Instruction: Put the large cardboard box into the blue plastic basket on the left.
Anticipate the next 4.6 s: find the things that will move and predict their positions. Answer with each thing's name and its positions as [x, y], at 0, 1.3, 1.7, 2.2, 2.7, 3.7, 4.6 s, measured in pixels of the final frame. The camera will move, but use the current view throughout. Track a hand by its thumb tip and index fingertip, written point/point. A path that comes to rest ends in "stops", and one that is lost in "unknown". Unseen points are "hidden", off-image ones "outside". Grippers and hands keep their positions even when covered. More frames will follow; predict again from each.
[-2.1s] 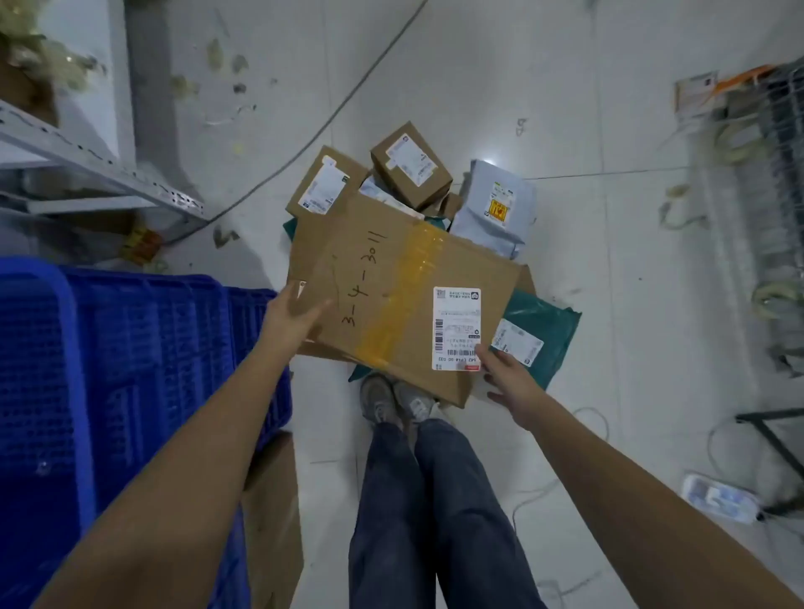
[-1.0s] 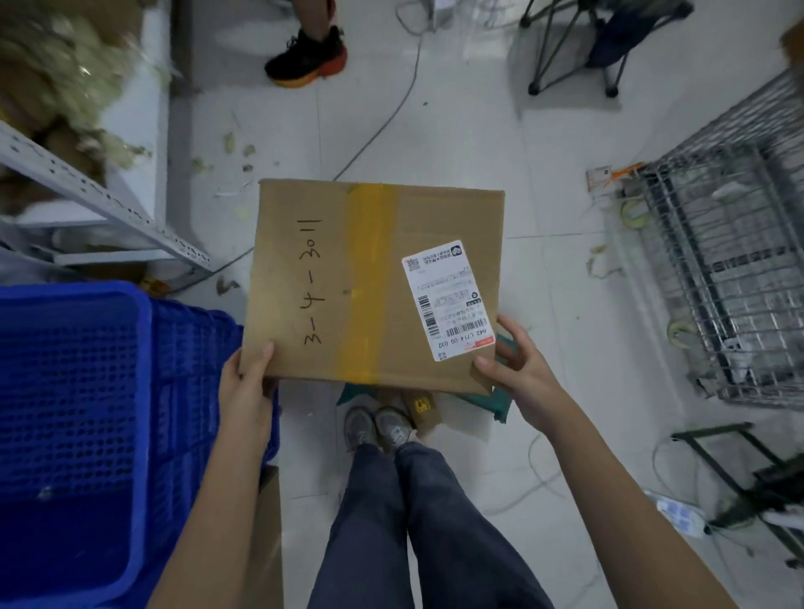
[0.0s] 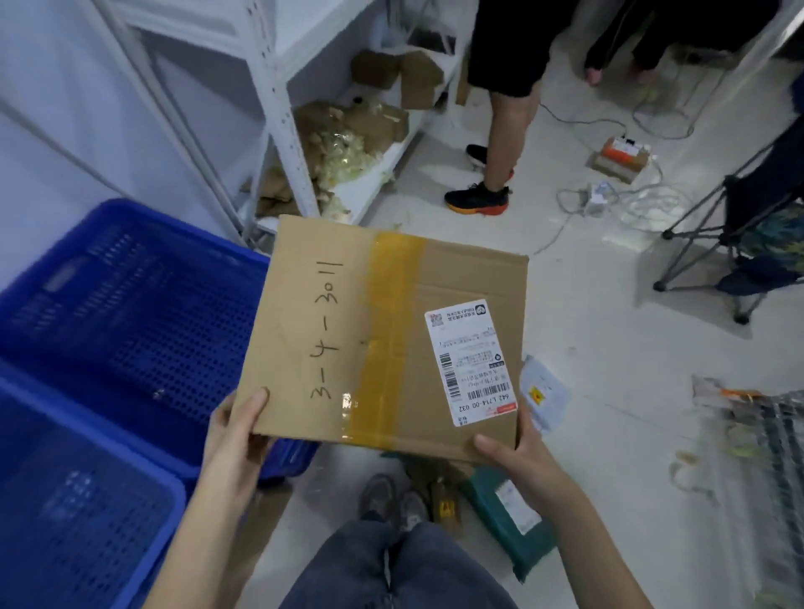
cardboard box with yellow tape: [387, 337] [37, 502] [57, 499] [121, 484] [136, 479] [89, 493] [66, 502]
left hand: [262, 390]/[256, 381] outside outside outside outside outside [32, 447]/[41, 439]
right hand: [467, 444]/[491, 383] outside outside [38, 479]/[19, 451] [91, 475]/[75, 451] [25, 476]/[42, 453] [156, 414]/[160, 414]

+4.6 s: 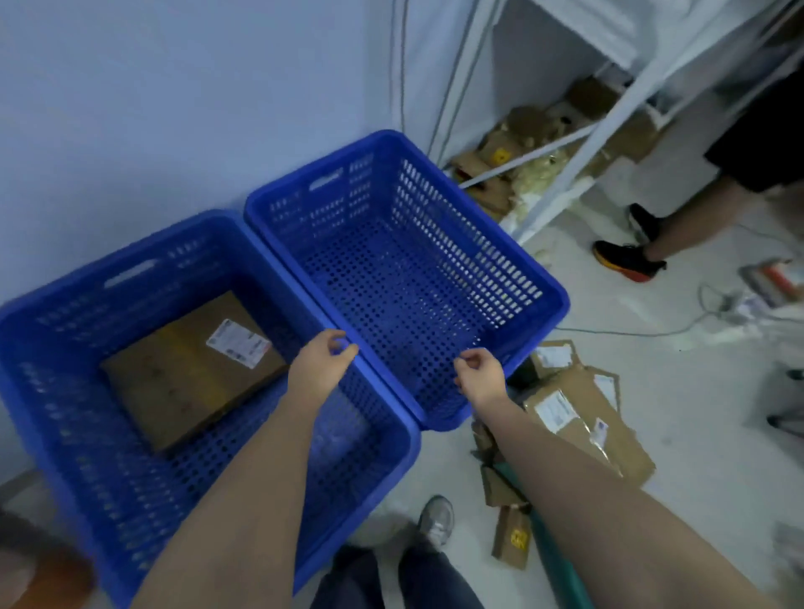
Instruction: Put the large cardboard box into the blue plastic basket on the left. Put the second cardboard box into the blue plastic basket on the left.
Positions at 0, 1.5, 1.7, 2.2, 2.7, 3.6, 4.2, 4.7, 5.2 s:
cardboard box marked 2-4: [590, 429] [590, 429] [592, 434] [569, 439] [569, 446] [687, 367] [503, 284] [253, 329] [212, 377]
left hand: [356, 341]/[345, 333] [610, 424]/[585, 397] [592, 412]/[563, 381] [575, 407]/[558, 390] [573, 404]/[559, 392] [682, 324]/[661, 305] [448, 308]/[429, 290] [87, 438]/[82, 420] [85, 481]/[84, 471]
right hand: [457, 360]/[459, 361] [653, 507]/[656, 523] [638, 506]/[644, 524] [620, 486]/[619, 503] [621, 483]/[629, 503] [802, 450]/outside [646, 339]/[664, 304] [351, 367]/[364, 296] [268, 377]/[280, 314]

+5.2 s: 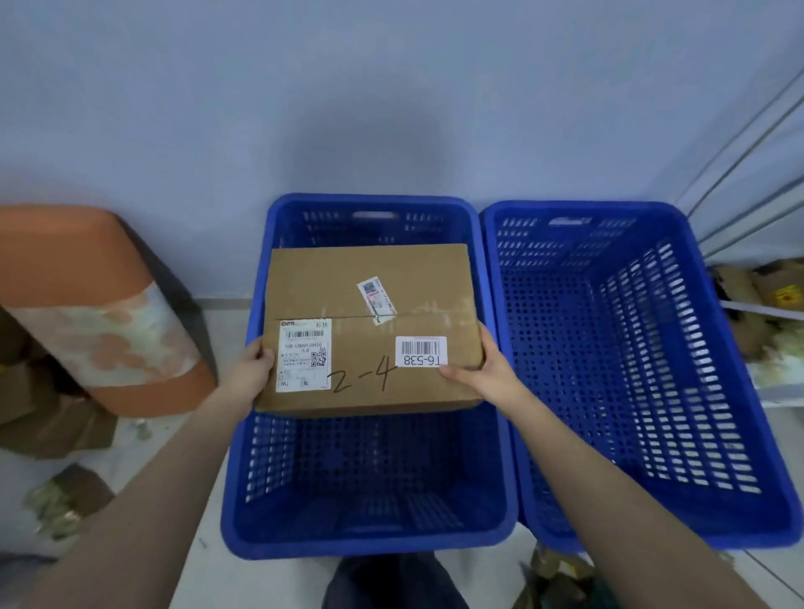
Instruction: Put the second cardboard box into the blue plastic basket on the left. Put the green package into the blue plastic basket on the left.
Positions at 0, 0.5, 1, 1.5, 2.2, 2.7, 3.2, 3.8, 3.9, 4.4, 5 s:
cardboard box marked 2-4: [371, 326] [367, 330] [367, 334] [369, 299] [358, 291] stops
left hand: [269, 348]/[270, 339] [293, 356]/[283, 337] [360, 401]/[346, 336] [318, 348]/[354, 304] [366, 411]/[363, 375] [486, 437]/[482, 412] outside outside outside outside/[591, 603] outside
right hand: [433, 372]/[467, 322] [419, 362]/[442, 319] [392, 376]/[410, 322] [409, 353]/[388, 302] [424, 429]/[418, 394] [597, 591]/[637, 579] outside outside outside outside outside

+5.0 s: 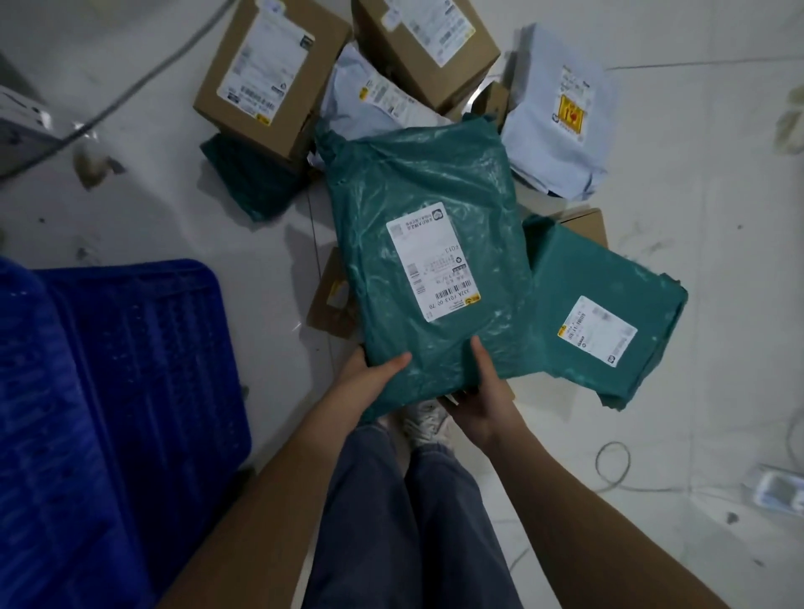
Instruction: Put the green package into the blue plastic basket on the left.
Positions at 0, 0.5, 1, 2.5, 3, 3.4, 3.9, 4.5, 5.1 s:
large green plastic package: [432, 261] [427, 264] [442, 275] hidden hidden hidden hidden outside outside
left hand: [414, 353]/[393, 341] [418, 369]/[416, 337] [344, 281]/[294, 254] unknown
right hand: [462, 342]/[459, 342] [492, 339]/[458, 337] [534, 353]/[518, 335] unknown

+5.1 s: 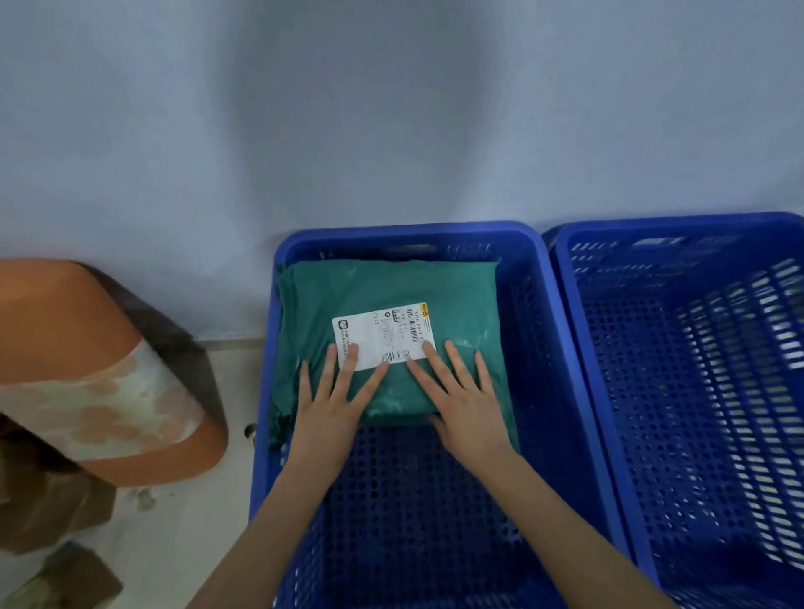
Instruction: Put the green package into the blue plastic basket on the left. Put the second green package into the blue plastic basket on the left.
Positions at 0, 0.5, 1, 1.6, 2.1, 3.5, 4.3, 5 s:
large green plastic package: [389, 339] [386, 316] stops
left hand: [345, 439]/[376, 357] [369, 379]/[379, 321] [488, 548]/[479, 503] outside outside outside outside outside
right hand: [429, 437]/[414, 366] [436, 386]/[428, 335] outside outside outside outside outside outside

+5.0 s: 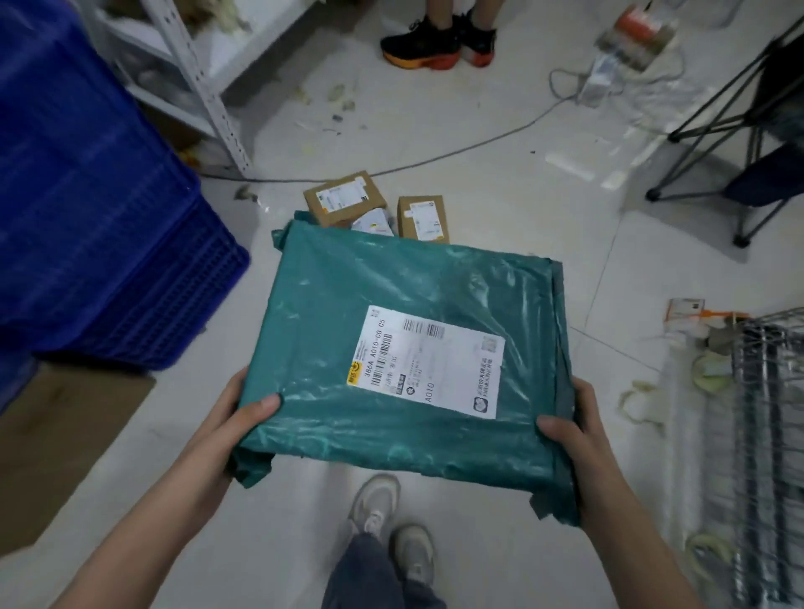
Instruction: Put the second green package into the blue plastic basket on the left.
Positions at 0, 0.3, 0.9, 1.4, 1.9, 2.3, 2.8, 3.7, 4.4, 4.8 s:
green plastic package: [415, 364] [296, 561] hidden hidden hidden outside outside outside outside outside
right hand: [538, 430]/[540, 378] outside/[562, 484] unknown

